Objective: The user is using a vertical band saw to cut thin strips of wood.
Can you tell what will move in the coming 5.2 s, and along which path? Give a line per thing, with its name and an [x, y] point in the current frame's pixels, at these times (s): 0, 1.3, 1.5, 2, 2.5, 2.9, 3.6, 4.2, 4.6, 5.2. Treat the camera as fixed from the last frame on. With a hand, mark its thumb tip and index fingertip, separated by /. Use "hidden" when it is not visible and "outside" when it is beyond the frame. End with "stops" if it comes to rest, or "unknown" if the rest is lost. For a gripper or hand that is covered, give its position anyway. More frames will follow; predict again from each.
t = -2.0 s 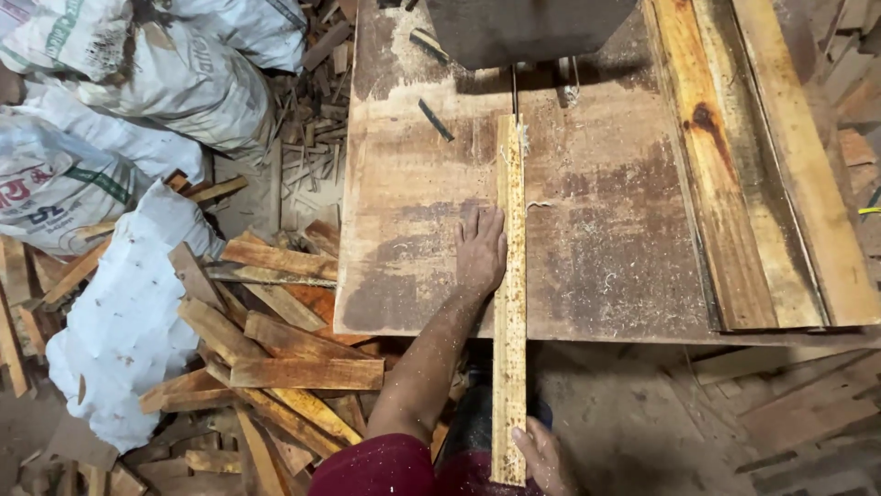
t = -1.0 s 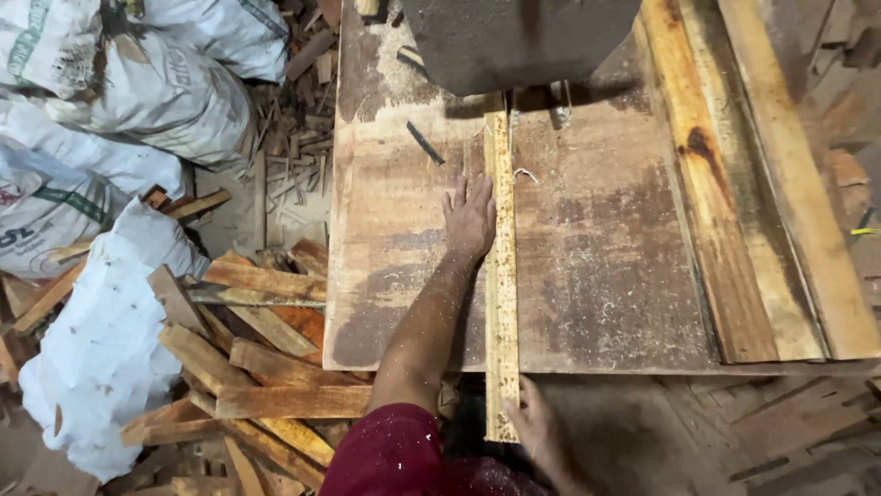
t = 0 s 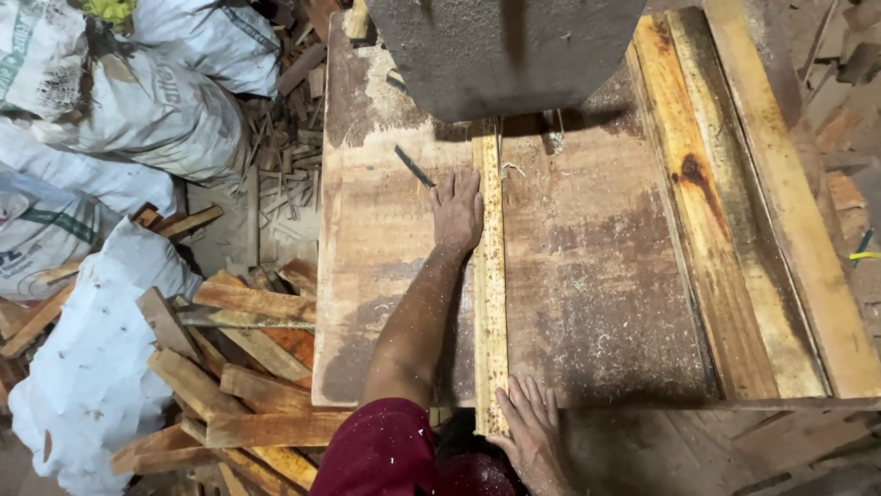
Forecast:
speckled pale wooden plank: [490, 269] [513, 370] [519, 412] [540, 465] [559, 473] [546, 446] [525, 400] [516, 362] [512, 310] [499, 234]
left hand: [479, 194]/[474, 170] [498, 343]/[488, 311] [517, 458]/[491, 420] outside outside/[539, 490] [545, 493]/[532, 459] [514, 360]/[492, 324] [509, 322]/[492, 287] [503, 271]/[487, 239] [491, 180]/[479, 156]
right hand: [488, 438]/[504, 388] outside/[556, 469] outside outside outside outside outside outside/[552, 470] [530, 469]/[546, 419] [514, 408]/[525, 359]

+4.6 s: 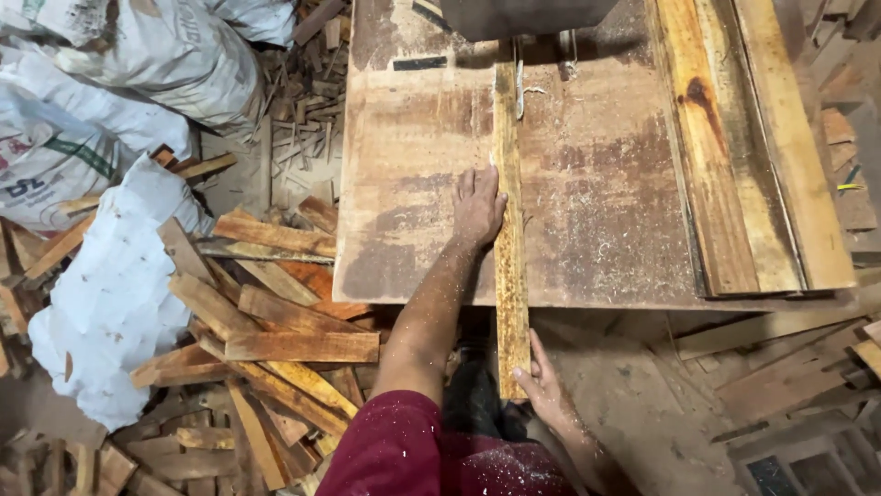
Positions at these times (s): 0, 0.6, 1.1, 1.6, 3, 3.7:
speckled pale wooden plank: [511, 231] [486, 31] outside outside outside [395, 291]
left hand: [504, 196]/[492, 167] [499, 116]/[489, 94] [495, 72]/[489, 64] [492, 104]/[482, 81] [498, 18]/[492, 4] [476, 297]/[451, 271]
right hand: [517, 372]/[534, 333] [508, 311]/[520, 267] [507, 236]/[512, 209] [502, 199]/[507, 182] [541, 220]/[551, 202] [556, 275]/[564, 256]

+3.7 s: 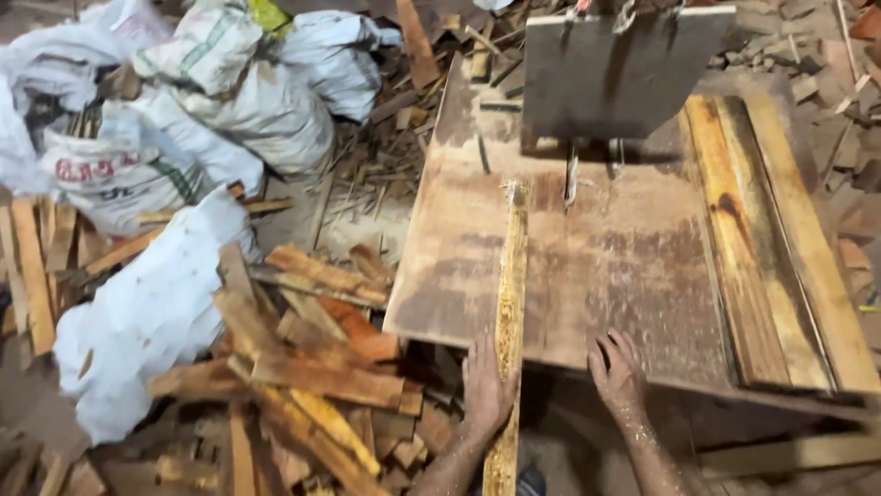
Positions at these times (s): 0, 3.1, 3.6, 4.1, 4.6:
speckled pale wooden plank: [509, 338] outside [155, 282] stops
yellow plank with dark bark edge: [809, 234] hidden hidden [759, 286] [691, 372]
left hand: [512, 365]/[489, 335] [318, 379]/[329, 377] unknown

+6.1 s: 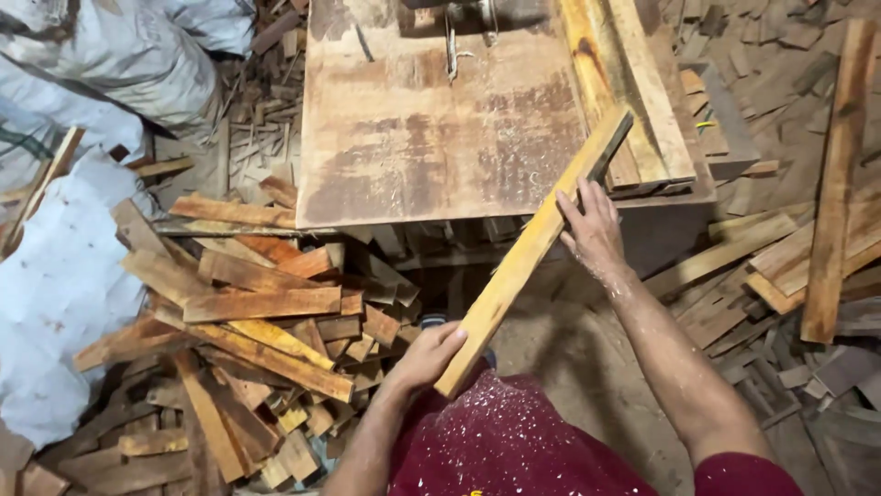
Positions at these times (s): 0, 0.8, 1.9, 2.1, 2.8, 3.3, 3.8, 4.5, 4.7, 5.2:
yellow plank with dark bark edge: [534, 251] [490, 310] [476, 208] [476, 202] [479, 201] [478, 220] [478, 211] [479, 207] [478, 201] [476, 196]
left hand: [463, 332]/[472, 329] [344, 252]/[405, 270] [476, 188]/[474, 191] [475, 181]/[473, 187] [474, 185]/[474, 186] [469, 213]/[496, 213] [469, 226]/[504, 228] [482, 229]/[494, 232] [481, 225]/[493, 231] [479, 221]/[491, 224]
right hand: [561, 236]/[560, 192] [609, 340]/[613, 336] [502, 293]/[497, 281] [498, 284]/[492, 276] [501, 291]/[496, 281] [510, 321]/[511, 307] [501, 305]/[509, 273] [499, 293]/[509, 262] [499, 288]/[508, 258] [498, 285]/[507, 257]

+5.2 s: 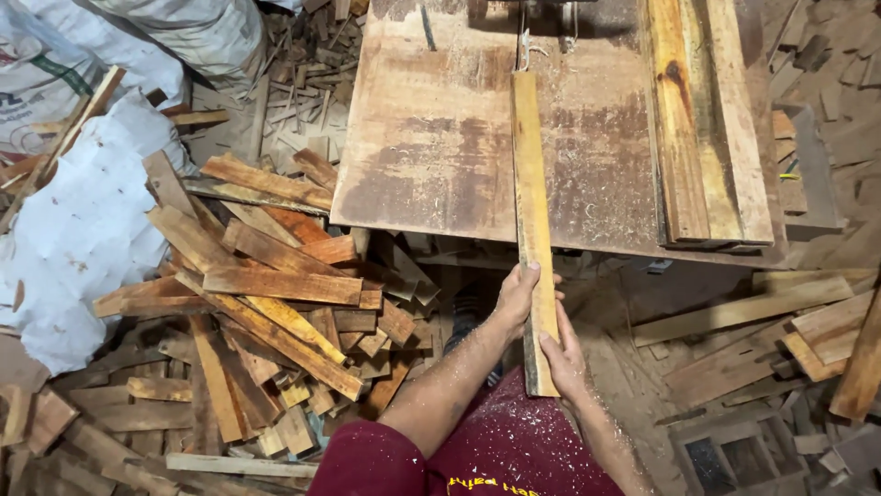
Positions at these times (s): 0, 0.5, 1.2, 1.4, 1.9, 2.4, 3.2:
yellow plank with dark bark edge: [534, 234] [535, 234] [535, 221] [536, 218] [542, 192] [541, 150] [535, 90]
left hand: [533, 262]/[544, 265] [534, 262]/[544, 264] [535, 251]/[544, 254] [536, 248]/[545, 252] [543, 221]/[551, 228] [542, 170]/[549, 179] [534, 94]/[547, 108]
right hand: [542, 335]/[555, 304] [544, 332]/[557, 301] [544, 321]/[557, 292] [545, 319]/[558, 290] [553, 287]/[564, 262] [552, 228]/[562, 207] [538, 140]/[549, 119]

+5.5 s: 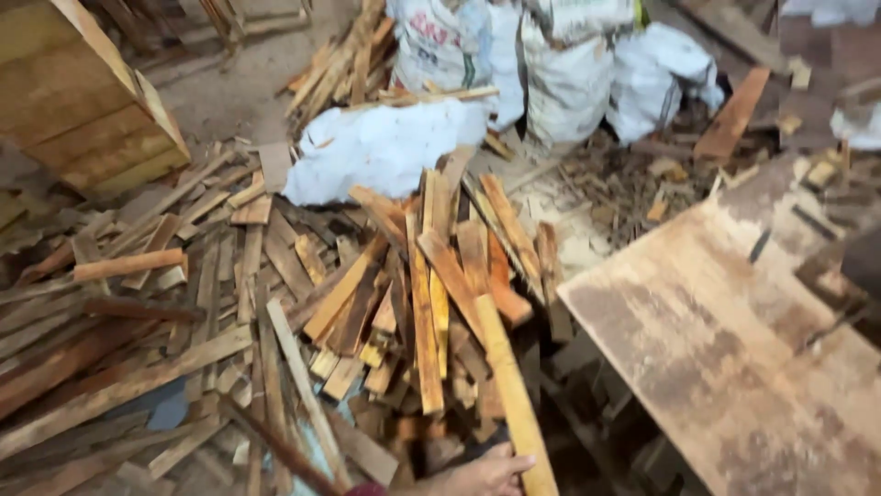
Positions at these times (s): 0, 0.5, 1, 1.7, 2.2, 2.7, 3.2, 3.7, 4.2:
yellow plank with dark bark edge: [515, 400] [440, 60] [518, 134] stops
orange plank with dark knot: hidden hidden hidden outside outside outside outside outside [705, 483]
left hand: [533, 456]/[535, 447] [447, 118]/[444, 122] [553, 421]/[555, 423] [562, 447]/[565, 442] outside outside outside outside outside

